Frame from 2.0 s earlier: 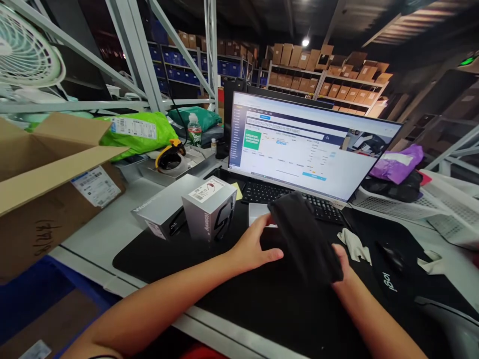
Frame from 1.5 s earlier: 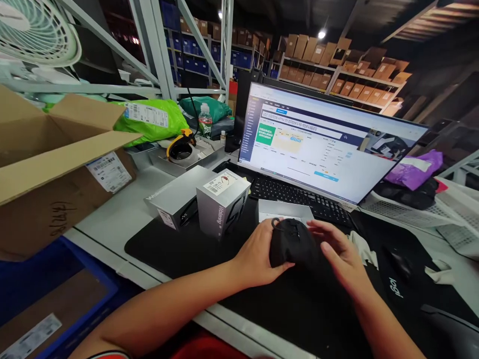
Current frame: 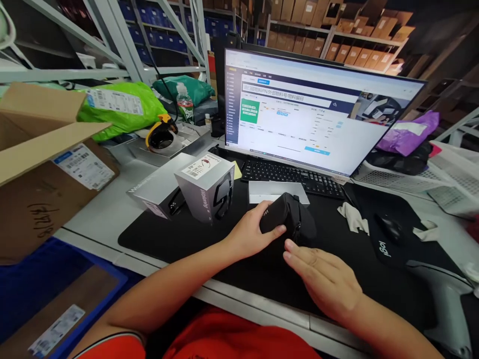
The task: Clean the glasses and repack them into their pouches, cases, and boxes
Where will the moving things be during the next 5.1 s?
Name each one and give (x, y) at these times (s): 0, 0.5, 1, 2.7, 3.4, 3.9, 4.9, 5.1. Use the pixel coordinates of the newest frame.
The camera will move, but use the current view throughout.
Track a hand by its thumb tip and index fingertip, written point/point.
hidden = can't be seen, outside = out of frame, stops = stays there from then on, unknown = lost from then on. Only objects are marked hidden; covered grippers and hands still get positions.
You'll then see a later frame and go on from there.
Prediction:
black glasses case: (288, 219) (262, 211) (264, 205) (286, 251) stops
grey drawstring pouch: hidden hidden hidden (364, 182) (291, 209) (284, 210) (304, 221) (297, 230)
left hand: (286, 229)/(281, 210) (253, 182)/(268, 193) (251, 199)/(258, 193) (298, 298)/(296, 290) (267, 207)/(270, 208) (258, 203)/(259, 206) (271, 227)/(275, 224) (272, 225)/(276, 223)
right hand: (303, 270)/(284, 258) (258, 279)/(251, 278) (290, 247)/(275, 226) (358, 193)/(355, 187) (348, 207)/(340, 202) (318, 223)/(310, 216) (323, 220)/(315, 213) (317, 237)/(310, 217)

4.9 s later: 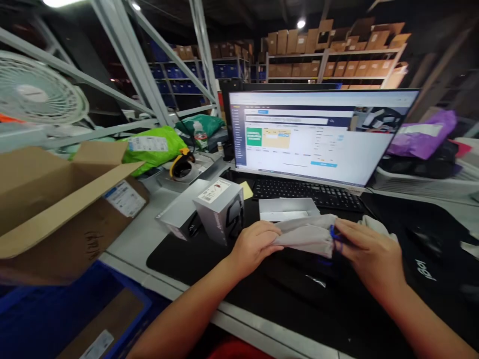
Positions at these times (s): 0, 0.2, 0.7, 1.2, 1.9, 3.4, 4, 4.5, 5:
grey drawstring pouch: (305, 235) (304, 244) (298, 247) (298, 238) (269, 229) (252, 229) stops
red sunglasses: hidden hidden hidden hidden (379, 200) (310, 205) (313, 215) stops
light grey cleaning cloth: (376, 226) (376, 226) (376, 226) (376, 226) (376, 226) (376, 226) (376, 226) (362, 221) (365, 222)
left hand: (277, 244)/(282, 241) (277, 242)/(282, 240) (280, 248)/(279, 241) (272, 229)/(273, 227) (257, 219)/(258, 218) (302, 215)/(308, 194) (308, 223)/(315, 200) (301, 225)/(317, 202) (305, 222)/(317, 201)
right hand: (329, 233)/(319, 226) (324, 252)/(314, 231) (320, 246)/(307, 249) (348, 225)/(341, 228) (417, 199)/(406, 195) (343, 209)/(362, 185) (363, 203)/(366, 188) (354, 226)/(358, 225) (367, 212)/(369, 212)

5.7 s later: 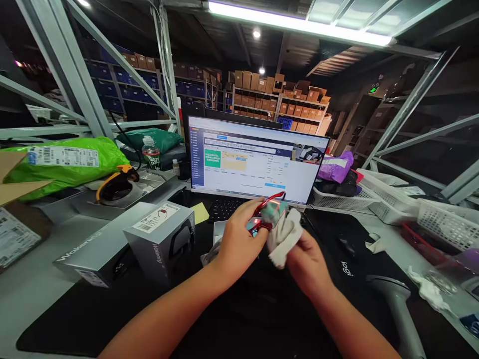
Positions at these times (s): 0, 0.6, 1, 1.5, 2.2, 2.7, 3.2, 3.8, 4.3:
red sunglasses: (266, 214) (280, 230) (281, 231) (281, 232) (277, 227) (273, 226) (276, 237) (280, 255) (279, 255)
light grey cleaning cloth: (284, 235) (298, 225) (299, 222) (299, 222) (300, 221) (342, 216) (304, 232) (285, 238) (282, 247)
left hand: (260, 226)/(269, 202) (275, 243)/(283, 216) (278, 243)/(282, 217) (273, 242)/(284, 216) (268, 233)/(281, 214) (255, 229)/(272, 210) (260, 234)/(276, 219) (273, 242)/(277, 235) (270, 245)/(274, 244)
right hand: (284, 237)/(280, 226) (288, 226)/(298, 219) (291, 218)/(297, 217) (294, 216)/(299, 213) (295, 213)/(300, 210) (329, 222)/(331, 216) (300, 242)/(295, 241) (285, 249)/(287, 258) (280, 253)/(291, 263)

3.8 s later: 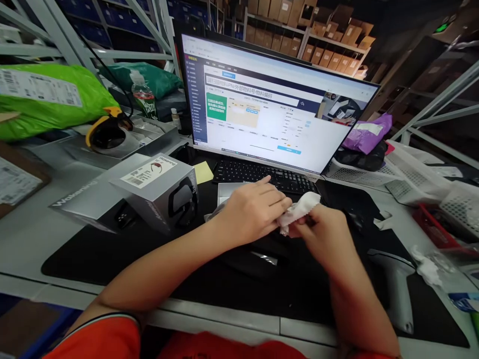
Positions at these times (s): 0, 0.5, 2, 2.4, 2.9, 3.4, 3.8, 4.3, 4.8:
red sunglasses: (290, 227) (289, 227) (284, 217) (284, 217) (305, 195) (300, 195) (307, 191) (301, 191) (298, 207)
light grey cleaning cloth: (299, 210) (294, 219) hidden (305, 223) (318, 205) (297, 213) (312, 209) (294, 207) (319, 206)
left hand: (284, 213)/(290, 206) (281, 215)/(286, 215) (263, 206)/(283, 198) (280, 210)/(288, 203) (264, 190)/(277, 171) (280, 215)/(289, 201) (275, 212)/(296, 200) (285, 208)/(286, 204) (293, 221)/(293, 221)

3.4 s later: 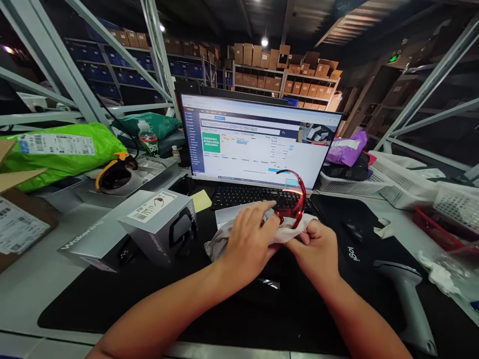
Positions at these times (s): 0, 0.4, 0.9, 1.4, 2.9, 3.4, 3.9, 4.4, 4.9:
red sunglasses: (289, 212) (294, 208) (289, 209) (286, 224) (290, 224) (289, 231) (279, 244) (279, 248) (287, 250)
light grey cleaning cloth: (288, 229) (300, 224) (285, 225) (304, 220) (325, 208) (353, 200) (294, 251) (287, 262) (311, 257)
left hand: (274, 234)/(280, 219) (270, 231)/(285, 217) (277, 227)/(277, 222) (285, 237)/(285, 237) (277, 231)/(270, 236) (276, 239)/(272, 235) (283, 247)/(275, 241) (280, 241)/(272, 244) (279, 249)/(272, 245)
right hand: (291, 236)/(312, 248) (300, 216)/(319, 231) (282, 231)/(305, 245) (308, 209)/(318, 220) (321, 195)/(329, 204) (350, 201)/(345, 197) (299, 239)/(290, 223) (283, 251)/(291, 253) (302, 255)/(326, 248)

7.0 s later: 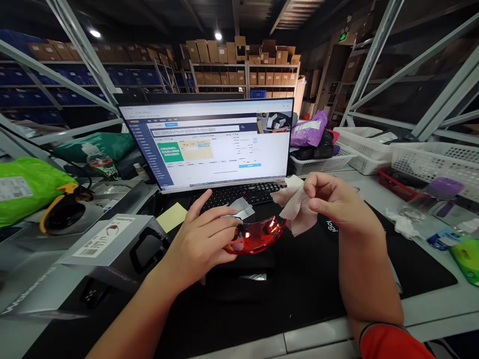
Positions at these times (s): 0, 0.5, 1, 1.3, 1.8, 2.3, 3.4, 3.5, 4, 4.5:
red sunglasses: (255, 236) (256, 240) (254, 251) (248, 247) (250, 243) (257, 248) (235, 207) (239, 208) (241, 206) (250, 199)
light grey cleaning cloth: (296, 205) (277, 215) (276, 250) (260, 242) (255, 237) (286, 219) (238, 232) (244, 229) (241, 228) (255, 209)
left hand: (240, 237)/(233, 240) (246, 245)/(240, 241) (250, 251)/(244, 248) (245, 241)/(241, 243) (243, 235)/(240, 241) (241, 245)/(236, 245) (229, 223)/(230, 230) (238, 226)/(237, 230) (241, 229)/(236, 226) (255, 232)/(245, 222)
right hand: (307, 202)/(315, 198) (286, 228)/(270, 213) (260, 245)/(268, 241) (256, 246)/(273, 245) (254, 246)/(271, 247) (283, 222)/(309, 211) (232, 224)/(258, 227) (237, 220)/(270, 221) (232, 224)/(264, 230) (254, 197)/(279, 211)

